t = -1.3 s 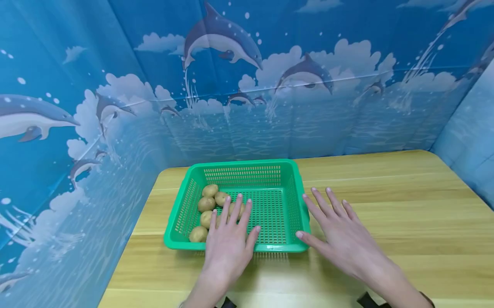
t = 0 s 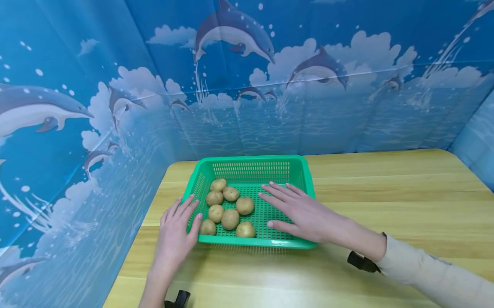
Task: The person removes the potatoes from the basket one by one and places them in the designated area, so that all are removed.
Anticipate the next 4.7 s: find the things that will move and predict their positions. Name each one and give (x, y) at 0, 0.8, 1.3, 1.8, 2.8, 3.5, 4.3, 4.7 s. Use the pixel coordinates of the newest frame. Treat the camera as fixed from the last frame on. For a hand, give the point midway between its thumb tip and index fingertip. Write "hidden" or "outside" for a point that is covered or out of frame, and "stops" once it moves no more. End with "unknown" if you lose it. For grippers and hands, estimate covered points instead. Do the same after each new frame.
light yellow potato: (245, 230) (245, 230) (245, 230) (245, 230) (244, 229) (249, 230) (245, 223) (243, 213)
left hand: (208, 209) (200, 212) stops
right hand: (271, 209) (262, 205) (254, 205) (247, 216) (251, 232) (256, 233) (251, 223) (249, 214)

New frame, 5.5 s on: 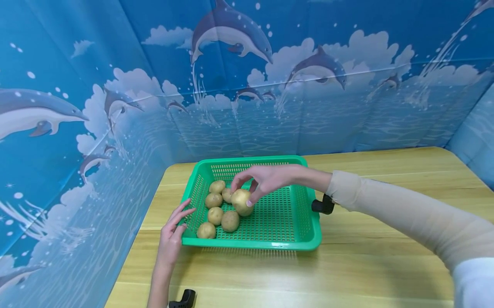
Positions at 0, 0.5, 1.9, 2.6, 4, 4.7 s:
light yellow potato: (242, 200) (251, 192) (285, 184) (307, 182) (333, 187) (336, 187)
right hand: (248, 199) (257, 192) (293, 184) (316, 180) (339, 186) (340, 186)

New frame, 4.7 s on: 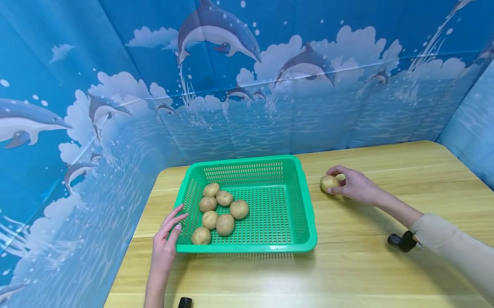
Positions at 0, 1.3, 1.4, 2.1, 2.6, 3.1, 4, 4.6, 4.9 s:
right hand: (334, 183) (331, 183) (331, 183) (336, 179) (331, 183) (318, 181) (284, 196) (273, 195) (265, 196)

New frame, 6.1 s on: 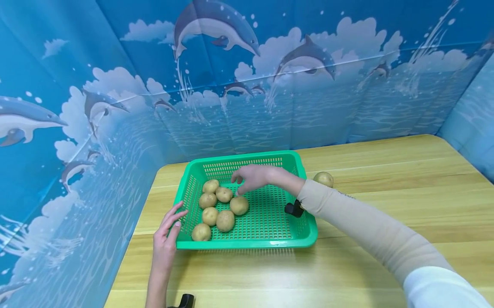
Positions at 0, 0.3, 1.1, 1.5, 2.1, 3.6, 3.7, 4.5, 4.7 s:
round tan potato: (239, 205) (239, 205) (239, 205) (240, 206) (238, 202) (230, 196) (230, 196) (233, 188) (237, 188)
right hand: (241, 189) (238, 188) (242, 202) (244, 206) (243, 204) (236, 198) (235, 198) (238, 191) (241, 191)

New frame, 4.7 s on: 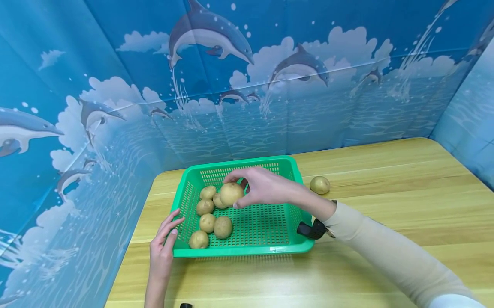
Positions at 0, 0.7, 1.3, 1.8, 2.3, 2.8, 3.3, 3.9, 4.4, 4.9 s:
round tan potato: (232, 194) (250, 189) (269, 188) (280, 184) (295, 176) (308, 172) (320, 169) (332, 171) (340, 175) (341, 180)
right hand: (236, 196) (256, 191) (276, 189) (286, 184) (301, 176) (315, 171) (328, 167) (341, 167) (350, 171) (347, 177)

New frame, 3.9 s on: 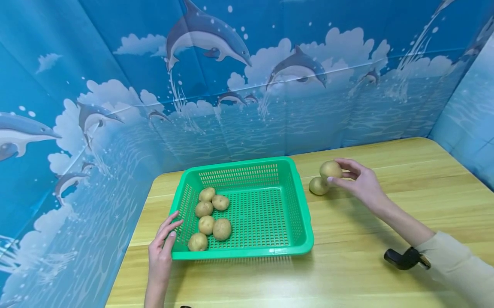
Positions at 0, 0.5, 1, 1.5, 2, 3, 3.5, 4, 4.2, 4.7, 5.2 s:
round tan potato: (330, 172) (339, 176) (339, 180) (339, 183) (338, 183) (337, 181) (337, 181) (337, 181) (337, 181) (337, 181) hidden
right hand: (340, 168) (348, 172) (346, 178) (345, 180) (346, 180) (345, 183) (326, 184) (306, 187) (299, 190) (284, 196) (262, 201)

